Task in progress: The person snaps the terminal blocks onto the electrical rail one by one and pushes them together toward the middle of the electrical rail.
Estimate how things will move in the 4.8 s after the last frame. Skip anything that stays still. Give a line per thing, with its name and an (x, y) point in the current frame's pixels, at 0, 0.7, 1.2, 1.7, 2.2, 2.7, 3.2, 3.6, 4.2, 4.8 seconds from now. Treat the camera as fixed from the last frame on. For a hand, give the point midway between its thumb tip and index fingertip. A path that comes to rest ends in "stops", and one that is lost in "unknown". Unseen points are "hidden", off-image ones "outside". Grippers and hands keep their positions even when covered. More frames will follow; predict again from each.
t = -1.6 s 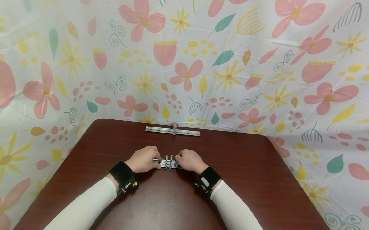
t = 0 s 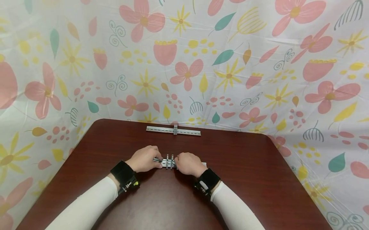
slotted metal rail: (174, 164) (174, 164) (174, 164) (174, 164) (174, 164) (174, 164) (174, 164) (173, 164) (174, 154) (175, 145)
gray terminal block: (176, 162) (177, 162) (177, 162) (175, 162) (173, 162) (173, 162) (173, 162) (173, 162) (175, 151) (175, 143)
gray terminal block: (167, 161) (167, 161) (169, 161) (169, 161) (171, 162) (171, 162) (171, 162) (171, 162) (172, 151) (173, 143)
gray terminal block: (172, 161) (172, 161) (172, 161) (172, 161) (172, 162) (172, 162) (172, 162) (172, 162) (173, 151) (174, 143)
left hand: (168, 164) (168, 165) (172, 165) (172, 167) (175, 168) (171, 167) (158, 163) (154, 164) (155, 152) (157, 143)
right hand: (183, 164) (182, 163) (186, 165) (182, 166) (181, 166) (182, 167) (190, 166) (198, 166) (204, 157) (206, 148)

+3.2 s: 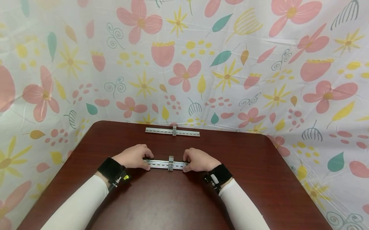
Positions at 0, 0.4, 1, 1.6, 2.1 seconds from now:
slotted metal rail: (172, 165) (172, 165) (172, 155) (174, 146) hidden
gray terminal block: (172, 163) (172, 163) (174, 152) (174, 144) hidden
gray terminal block: (170, 163) (169, 163) (171, 152) (171, 144) hidden
gray terminal block: (171, 163) (171, 163) (172, 152) (173, 144) hidden
left hand: (157, 164) (153, 165) (154, 153) (156, 144) unknown
right hand: (189, 167) (197, 167) (203, 157) (205, 149) unknown

